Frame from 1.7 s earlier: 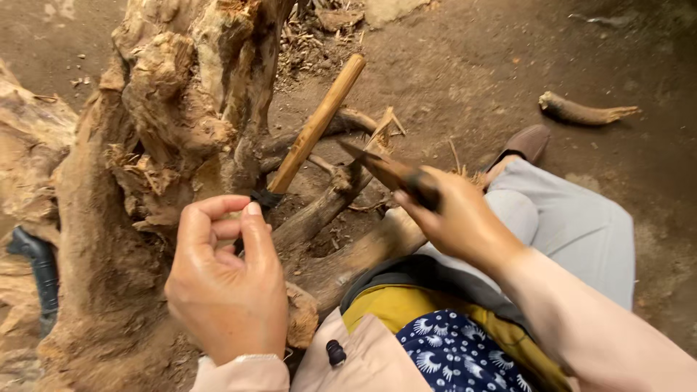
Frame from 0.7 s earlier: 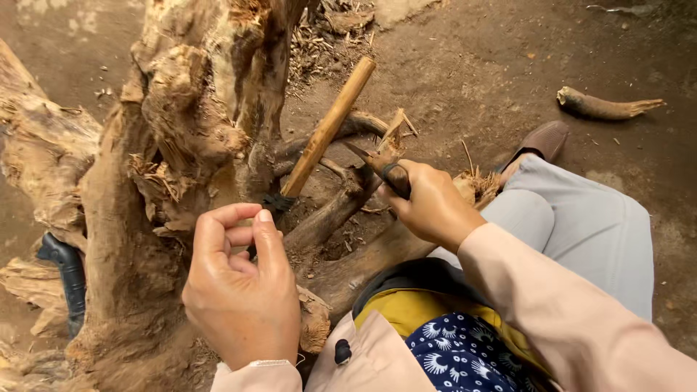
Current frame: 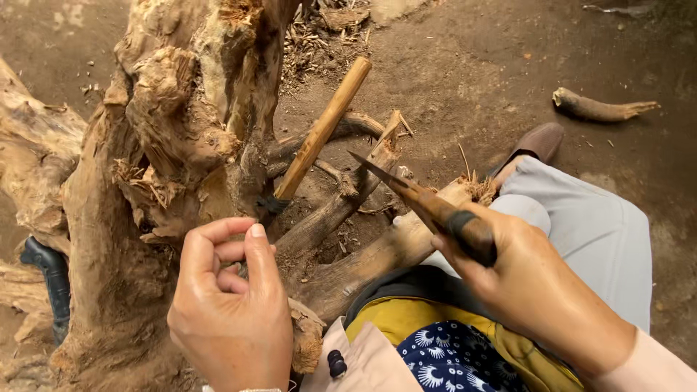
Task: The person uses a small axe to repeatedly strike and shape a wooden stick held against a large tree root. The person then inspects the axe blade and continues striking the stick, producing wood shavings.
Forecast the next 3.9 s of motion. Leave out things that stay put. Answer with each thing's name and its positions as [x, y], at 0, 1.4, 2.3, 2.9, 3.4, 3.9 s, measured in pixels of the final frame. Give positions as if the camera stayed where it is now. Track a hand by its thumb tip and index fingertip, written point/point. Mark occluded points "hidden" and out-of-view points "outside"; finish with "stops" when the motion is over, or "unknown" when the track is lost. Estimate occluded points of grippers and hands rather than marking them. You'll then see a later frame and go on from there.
wooden-handled carving knife with pointed blade: [425, 204] [429, 205] [425, 207] [387, 179] [380, 173] [371, 172]
left hand: [256, 226]/[248, 226] [253, 239]/[246, 241] [252, 241]/[245, 241] [250, 232]/[243, 234] [252, 240]/[244, 240] [252, 239]/[244, 239]
right hand: [438, 232]/[432, 212] [443, 243]/[448, 230] [434, 244]/[425, 217] [389, 201]/[386, 179] [385, 205]/[396, 198] [370, 189]/[391, 190]

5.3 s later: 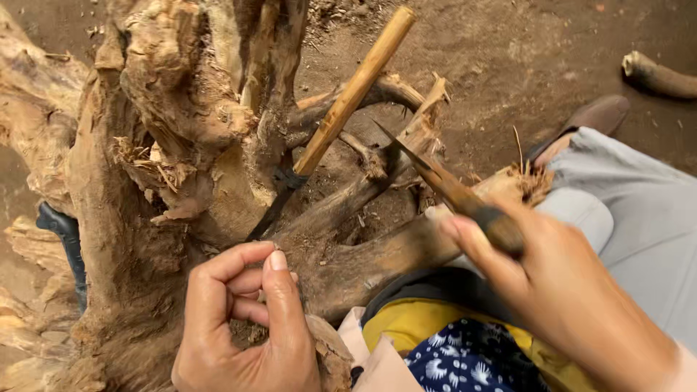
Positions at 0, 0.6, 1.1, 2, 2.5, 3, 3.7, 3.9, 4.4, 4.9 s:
wooden-handled carving knife with pointed blade: [451, 191] [488, 206] [500, 221] [483, 200] [485, 201] [465, 173] [436, 153] [447, 155] [422, 143] [408, 134]
left hand: [274, 248]/[265, 244] [259, 223]/[249, 220] [268, 225]/[257, 218] [263, 216]/[251, 215] [267, 219]/[257, 215] [264, 221]/[253, 220] [264, 220]/[253, 216] [265, 220]/[254, 216] [265, 218]/[255, 214] [268, 218]/[260, 216]
right hand: [468, 230]/[474, 225] [487, 243]/[489, 236] [506, 254]/[503, 247] [485, 230]/[483, 219] [487, 236]/[489, 239] [467, 200]/[481, 210] [435, 178]/[458, 197] [452, 182]/[466, 201] [408, 155]/[425, 171] [392, 138]/[418, 161]

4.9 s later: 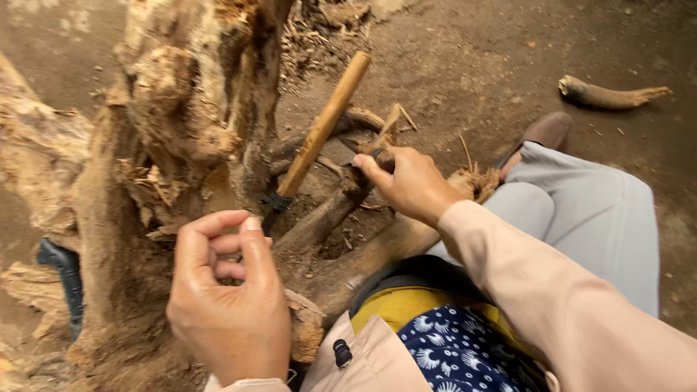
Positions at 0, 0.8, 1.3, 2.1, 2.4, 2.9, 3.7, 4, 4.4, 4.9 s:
wooden-handled carving knife with pointed blade: [369, 154] [392, 166] [381, 159] [395, 167] [369, 144] [373, 146] [386, 159] [383, 164] [410, 174] [393, 164]
left hand: [250, 222]/[244, 221] [247, 224]/[240, 221] [247, 216]/[241, 216] [259, 209]/[251, 210] [278, 208]/[258, 205] [282, 204]/[256, 193] [269, 205]/[246, 202] [271, 213]/[248, 211] stops
right hand: [355, 157]/[382, 176] [392, 178]/[412, 193] [380, 169]/[406, 186] [392, 178]/[415, 191] [373, 158]/[393, 173] [374, 156]/[398, 172] [385, 175]/[407, 189] [380, 174]/[399, 186] [418, 193]/[436, 205] [395, 178]/[416, 194]

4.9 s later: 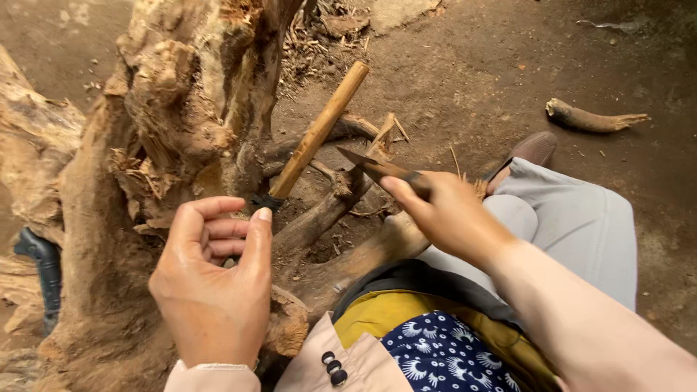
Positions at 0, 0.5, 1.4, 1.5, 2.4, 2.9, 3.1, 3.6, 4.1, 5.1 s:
wooden-handled carving knife with pointed blade: [386, 172] [373, 167] [385, 172] [369, 162] [370, 165] [372, 164] [435, 208] [426, 203] [407, 189] [373, 164]
left hand: [264, 212]/[240, 208] [261, 209]/[240, 205] [259, 211]/[239, 206] [262, 213]/[242, 209] [257, 216]/[236, 212] [256, 216]/[236, 211] [253, 218]/[235, 213] [251, 222]/[233, 218] [254, 222]/[236, 216] [256, 215]/[236, 211]
right hand: [387, 185]/[406, 202] [376, 178]/[399, 198] [390, 186]/[414, 208] [367, 178]/[393, 195] [366, 178]/[386, 190] [369, 181]/[394, 202] [439, 225]/[442, 231] [429, 219]/[442, 235] [417, 212]/[429, 225] [375, 175]/[395, 197]

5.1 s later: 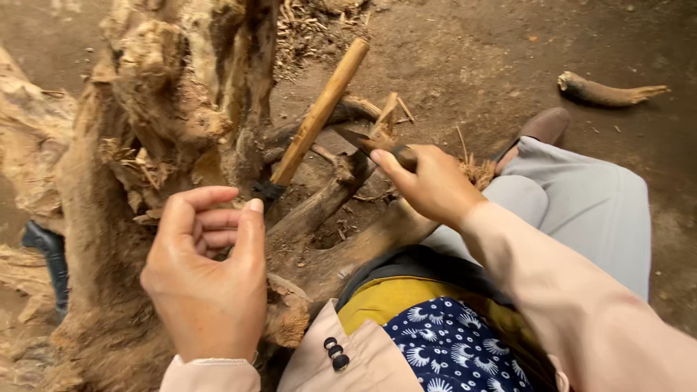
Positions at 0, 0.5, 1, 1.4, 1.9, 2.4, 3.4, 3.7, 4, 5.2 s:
wooden-handled carving knife with pointed blade: [375, 147] [371, 145] [379, 148] [375, 148] [373, 144] [389, 160] [422, 189] [373, 147] [408, 170] [409, 172]
right hand: [377, 159]/[398, 180] [371, 158]/[393, 173] [377, 163]/[397, 176] [375, 167]/[396, 186] [369, 159]/[387, 171] [390, 179]/[411, 193] [423, 220]/[438, 227] [373, 164]/[397, 179] [417, 191]/[439, 214] [415, 198]/[441, 222]

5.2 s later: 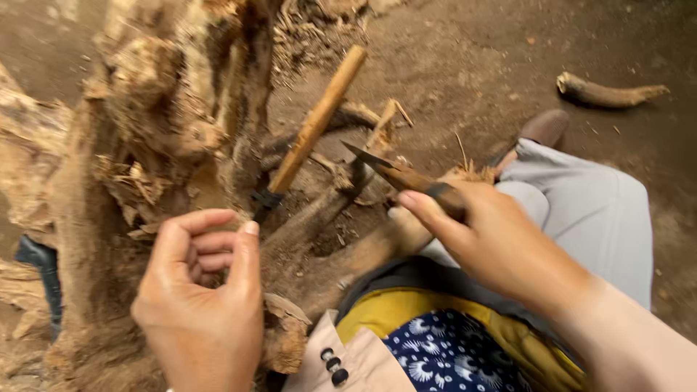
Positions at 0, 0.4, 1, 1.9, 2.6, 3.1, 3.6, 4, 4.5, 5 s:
wooden-handled carving knife with pointed blade: [406, 180] [369, 157] [431, 197] [432, 207] [371, 156] [373, 161] [392, 172] [374, 161] [380, 167] [399, 171]
right hand: [413, 206]/[439, 230] [370, 176]/[400, 197] [435, 217]/[443, 225] [436, 231]/[439, 235] [372, 180]/[394, 194] [366, 179]/[392, 192] [396, 193]/[410, 202] [375, 179]/[396, 196] [376, 189]/[403, 206] [405, 192]/[424, 214]

